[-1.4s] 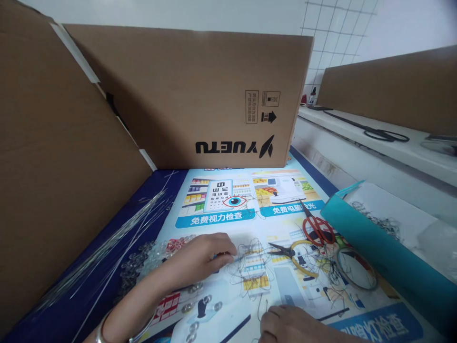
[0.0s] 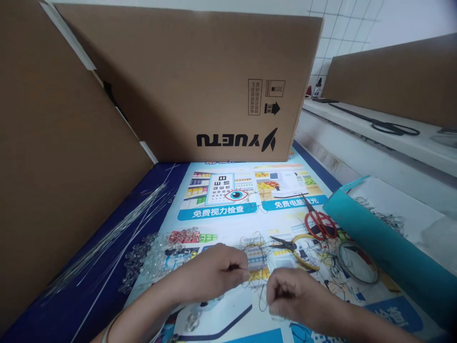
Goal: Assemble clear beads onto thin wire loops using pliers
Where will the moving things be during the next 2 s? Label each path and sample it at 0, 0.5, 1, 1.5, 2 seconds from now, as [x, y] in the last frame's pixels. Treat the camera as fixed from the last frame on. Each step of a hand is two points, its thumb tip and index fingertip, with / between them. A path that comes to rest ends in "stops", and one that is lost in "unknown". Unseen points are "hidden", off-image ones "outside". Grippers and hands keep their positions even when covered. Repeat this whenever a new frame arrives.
thin wire loop with clear bead: [250, 270] [249, 265] [248, 242] [249, 240] [262, 253]
left hand: [247, 273]/[238, 285] [244, 266]/[244, 282] [243, 244]/[245, 251] [238, 244]/[249, 241] [247, 265]/[261, 257]
right hand: [273, 310]/[271, 306] outside [302, 259]/[292, 244] [296, 250]/[294, 247] [275, 264]/[274, 260]

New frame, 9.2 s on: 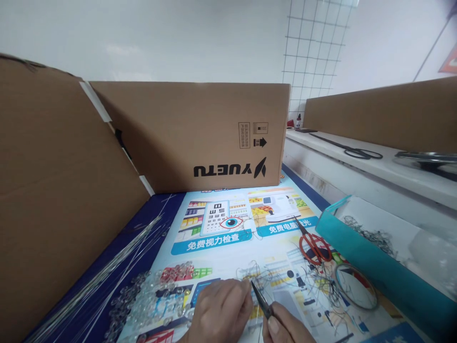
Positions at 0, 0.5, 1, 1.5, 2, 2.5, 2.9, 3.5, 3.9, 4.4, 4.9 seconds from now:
yellow-handled pliers: hidden hidden [282, 299] [280, 288] [276, 287] [278, 286] [277, 290] [278, 291] [278, 292] [279, 289] [279, 288]
left hand: [244, 287]/[246, 297] [245, 287]/[248, 297] [249, 270]/[246, 283] [253, 277]/[245, 289] [252, 282]/[246, 290] [257, 281]/[253, 291] [258, 282]/[255, 295] [254, 284]/[255, 296] [257, 282]/[256, 294] [254, 276]/[251, 291] [245, 284]/[247, 296]

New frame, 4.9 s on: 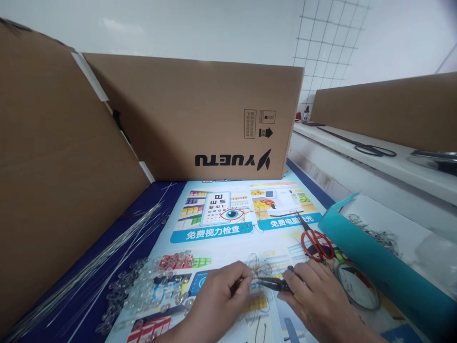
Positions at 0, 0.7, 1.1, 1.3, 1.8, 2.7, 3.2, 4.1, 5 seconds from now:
yellow-handled pliers: [280, 285] [277, 286] [277, 288] [277, 287] [275, 289] [275, 289] [276, 288] [289, 274] [275, 293]
thin wire loop with clear bead: [255, 276] [254, 279] [253, 281] [253, 280] [253, 283] [253, 284] [254, 283] [247, 270] [250, 284]
left hand: [245, 279]/[248, 291] [245, 283]/[248, 294] [243, 283]/[247, 293] [244, 281]/[247, 293] [243, 284]/[248, 295] [243, 286]/[248, 297] [246, 285]/[249, 295] [246, 271]/[243, 280] [244, 278]/[246, 290]
right hand: [285, 290]/[285, 279] [287, 292]/[284, 276] [288, 292]/[282, 277] [287, 294]/[283, 277] [286, 293]/[282, 279] [284, 296]/[282, 280] [280, 296]/[280, 283] [289, 283]/[287, 275] [278, 299]/[281, 284]

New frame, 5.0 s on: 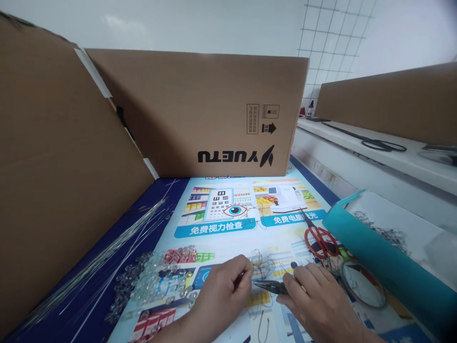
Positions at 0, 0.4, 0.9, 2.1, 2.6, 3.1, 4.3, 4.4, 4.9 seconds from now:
yellow-handled pliers: [278, 288] [278, 288] [276, 291] [290, 274] [280, 281] stops
thin wire loop with clear bead: [253, 279] [255, 281] [254, 285] [251, 265] [258, 272] [258, 274] [257, 275] [257, 275] [255, 272]
left hand: [247, 272]/[249, 284] [247, 274]/[249, 286] [246, 276]/[249, 288] [242, 265]/[243, 276] [248, 277]/[252, 285] [248, 279]/[252, 289] [247, 281]/[249, 291] stops
right hand: [282, 294]/[284, 280] [282, 294]/[284, 281] [287, 295]/[283, 282] [291, 277]/[293, 275] [283, 285]/[287, 281] [283, 286]/[287, 282] [283, 287]/[288, 282] stops

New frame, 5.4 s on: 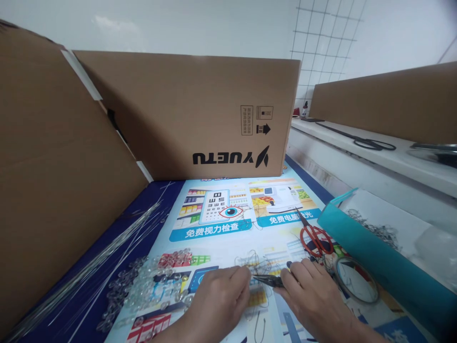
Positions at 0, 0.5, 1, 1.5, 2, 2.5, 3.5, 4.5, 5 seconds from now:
yellow-handled pliers: [276, 281] [276, 281] [276, 285] [276, 283] [273, 290] [272, 292] [272, 293] [280, 278] [286, 256]
thin wire loop with clear bead: [253, 274] [253, 275] [252, 280] [252, 280] [250, 284] [250, 286] [250, 287] [246, 265] [244, 262]
left hand: [242, 280]/[245, 291] [242, 282]/[244, 292] [241, 284]/[243, 295] [240, 284]/[240, 293] [241, 278]/[245, 286] [240, 279]/[245, 288] [241, 281]/[245, 289] [235, 268]/[237, 279] [228, 270]/[245, 263]
right hand: [279, 285]/[284, 279] [280, 287]/[284, 281] [278, 289]/[286, 287] [280, 287]/[286, 289] [279, 295]/[281, 284] [280, 294]/[280, 285] [282, 295]/[280, 286] [283, 281]/[288, 279] [289, 263]/[288, 253]

